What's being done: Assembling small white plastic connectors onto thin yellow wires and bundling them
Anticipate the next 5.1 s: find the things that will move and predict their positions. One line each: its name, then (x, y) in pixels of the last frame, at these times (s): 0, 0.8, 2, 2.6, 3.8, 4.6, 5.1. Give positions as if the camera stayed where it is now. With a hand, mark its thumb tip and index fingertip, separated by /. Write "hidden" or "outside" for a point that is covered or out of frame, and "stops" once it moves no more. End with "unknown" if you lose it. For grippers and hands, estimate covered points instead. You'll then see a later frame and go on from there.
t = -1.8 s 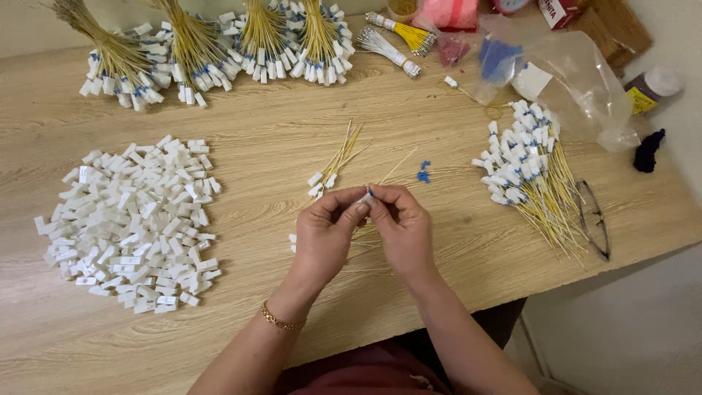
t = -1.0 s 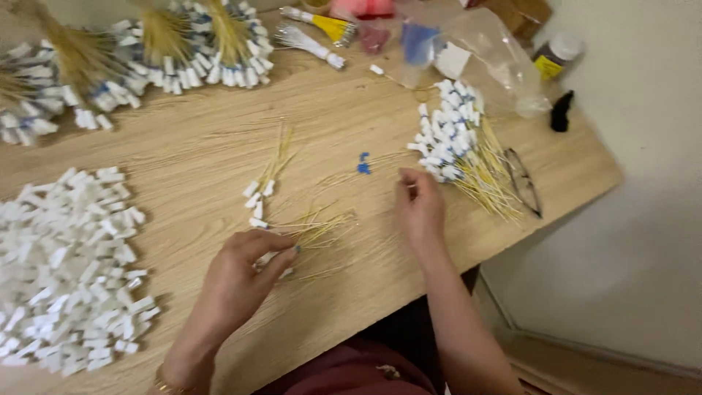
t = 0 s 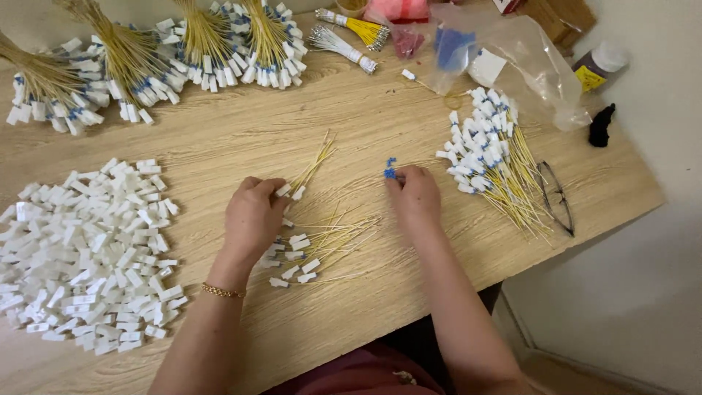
yellow wire with white connector: (305, 172) (314, 145) (360, 163) (353, 162) (344, 179) hidden hidden
tiny blue plastic clip: hidden hidden (336, 195) (339, 195) (324, 205) hidden hidden
left hand: (285, 201)/(282, 186) (272, 179)/(278, 163) (325, 208)/(322, 188) (321, 206)/(317, 187) (322, 213)/(317, 196) (296, 207)/(289, 189) (285, 204)/(278, 194)
right hand: (390, 181)/(398, 176) (370, 186)/(364, 180) (338, 199)/(335, 189) (340, 199)/(343, 196) (330, 207)/(326, 202) (376, 175)/(382, 173) (379, 182)/(382, 180)

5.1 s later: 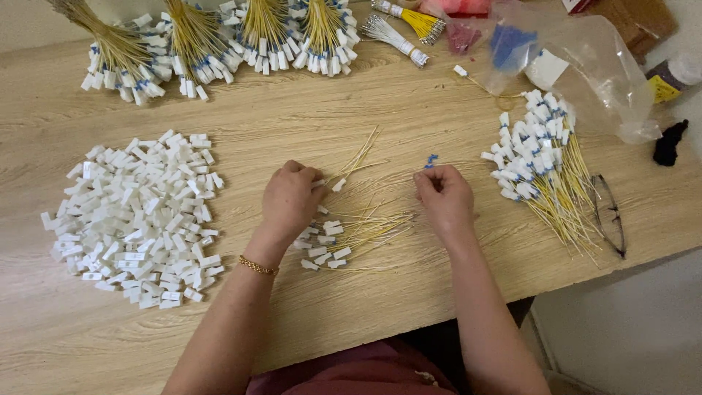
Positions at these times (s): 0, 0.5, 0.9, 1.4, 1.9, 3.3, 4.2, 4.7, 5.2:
yellow wire with white connector: (343, 169) (332, 174) (357, 139) (400, 160) (387, 167) (366, 208) hidden hidden hidden
yellow wire with white connector: hidden hidden hidden hidden hidden hidden (347, 173) (340, 175) (346, 137)
tiny blue plastic clip: hidden hidden hidden (368, 189) (366, 191) (351, 206) hidden hidden hidden
left hand: (324, 189)/(318, 179) (311, 182)/(311, 169) (325, 179)/(328, 161) (377, 205)/(373, 182) (365, 199)/(357, 171) (348, 218)/(349, 192) (321, 198)/(317, 190) (315, 206)/(314, 192) (311, 177)/(315, 163)
right hand: (420, 178)/(423, 177) (397, 182)/(398, 176) (380, 189)/(380, 179) (372, 187)/(372, 181) (371, 187)/(366, 178) (358, 213)/(350, 202) (436, 183)/(433, 176) (422, 182)/(425, 174) (420, 178)/(425, 174)

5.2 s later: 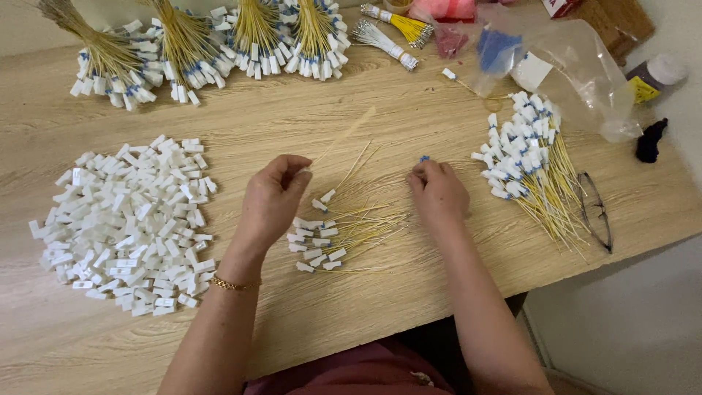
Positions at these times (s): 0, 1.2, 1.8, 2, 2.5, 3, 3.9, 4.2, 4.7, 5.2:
yellow wire with white connector: (339, 138) (388, 166) (379, 169) (379, 171) hidden hidden hidden hidden hidden hidden
yellow wire with white connector: (349, 172) (349, 172) (349, 172) (349, 172) (349, 172) (350, 174) (364, 157) (368, 159) (369, 162) (380, 160)
left hand: (305, 178)/(309, 164) (364, 206)/(366, 191) (361, 203)/(361, 191) (358, 204)/(359, 191) (333, 207)/(330, 192) (324, 193)/(321, 185) (337, 182)/(335, 173) (340, 184)/(337, 176) (340, 187)/(339, 178) (353, 192)/(354, 185)
right hand: (412, 178)/(417, 173) (364, 194)/(365, 188) (363, 199)/(356, 189) (361, 203)/(354, 193) (434, 184)/(434, 176) (422, 175)/(429, 167) (435, 178)/(437, 170) (406, 174)/(410, 168) (408, 170)/(416, 168) (393, 178)/(390, 174)

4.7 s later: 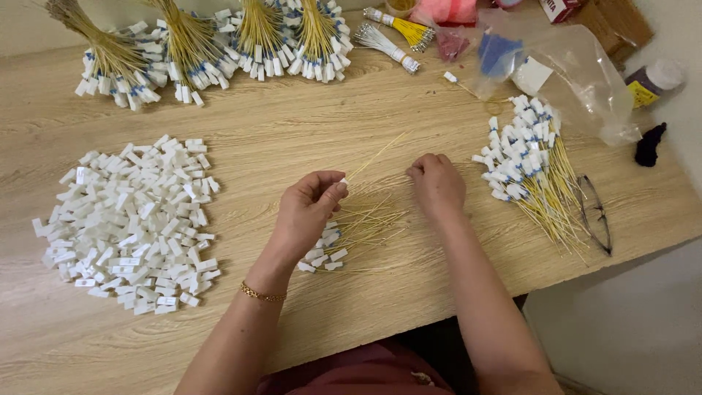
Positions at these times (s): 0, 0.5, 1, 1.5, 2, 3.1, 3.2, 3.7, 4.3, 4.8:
yellow wire with white connector: (372, 160) (382, 159) (386, 162) (398, 163) (391, 166) (383, 168) (384, 168) (387, 169) (351, 201) (348, 187)
left hand: (343, 186)/(342, 177) (355, 191)/(356, 184) (360, 194)/(361, 186) (368, 198)/(367, 188) (367, 194)/(367, 182) (366, 191)/(366, 178) (366, 191)/(368, 179) (362, 192)/(364, 185) (323, 204)/(325, 196) (329, 214)/(330, 204)
right hand: (410, 170)/(417, 169) (395, 178)/(393, 174) (374, 193)/(374, 181) (374, 186)/(376, 180) (372, 185)/(372, 180) (371, 188)/(365, 179) (371, 189)/(366, 179) (369, 195)/(365, 188) (428, 191)/(436, 169) (422, 180)/(416, 175)

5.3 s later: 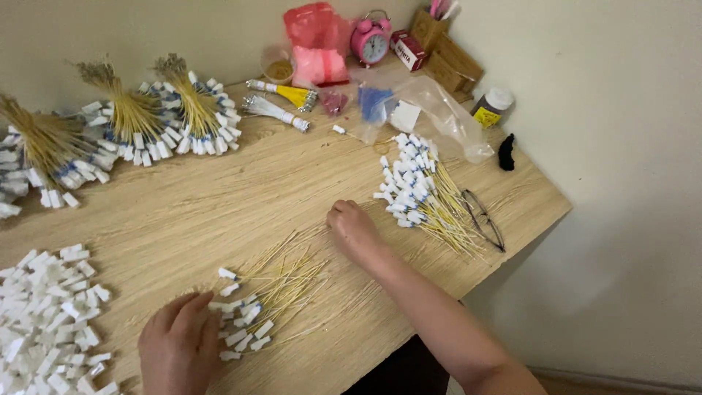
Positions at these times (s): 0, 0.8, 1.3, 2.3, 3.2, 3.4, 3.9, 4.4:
small bundle of yellow wires with connectors: (269, 305) (269, 305) (269, 305) (274, 310) (270, 255) (267, 264) (287, 260) (285, 264)
left hand: (210, 315)/(209, 295) (242, 352)/(217, 325) (241, 327)/(199, 301) (279, 347)/(264, 284) (273, 287)/(273, 271) (277, 288)/(252, 257) (283, 305)/(245, 262) (298, 312)/(249, 261)
right hand: (332, 225)/(332, 228) (406, 114)/(399, 108) (318, 172)/(315, 161) (287, 308)/(291, 297) (249, 287)/(254, 262) (247, 264)/(236, 277) (272, 245)/(274, 244) (268, 247)/(267, 249)

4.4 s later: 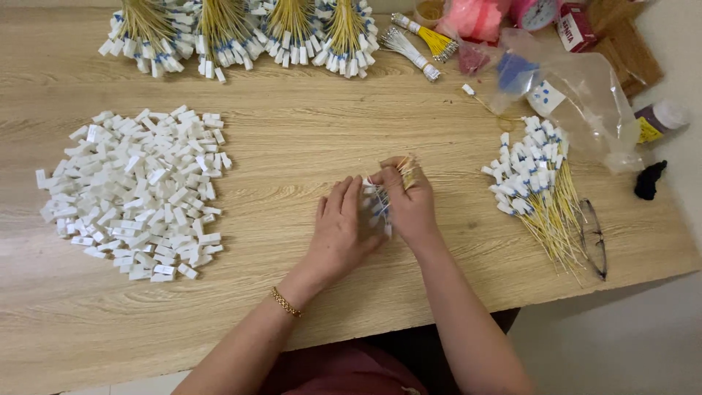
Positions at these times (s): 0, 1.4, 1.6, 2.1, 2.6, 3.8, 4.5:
small bundle of yellow wires with connectors: (389, 192) (382, 202) (384, 196) (380, 190) (343, 183) (328, 227) (324, 233)
large bunch of yellow wires with connectors: (537, 194) (537, 194) (537, 194) (537, 194) (537, 194) (530, 192) (413, 189)
left hand: (383, 241)/(358, 177) (376, 161)/(381, 157) (370, 164)/(372, 144) (395, 227)/(373, 162) (343, 168)/(354, 169) (330, 211)/(338, 215) (321, 216)/(331, 217)
right hand: (386, 168)/(382, 170) (374, 178)/(364, 173) (376, 175)/(367, 173) (376, 173)/(381, 147) (399, 147)/(401, 126) (516, 205)/(558, 181) (449, 192)/(458, 174)

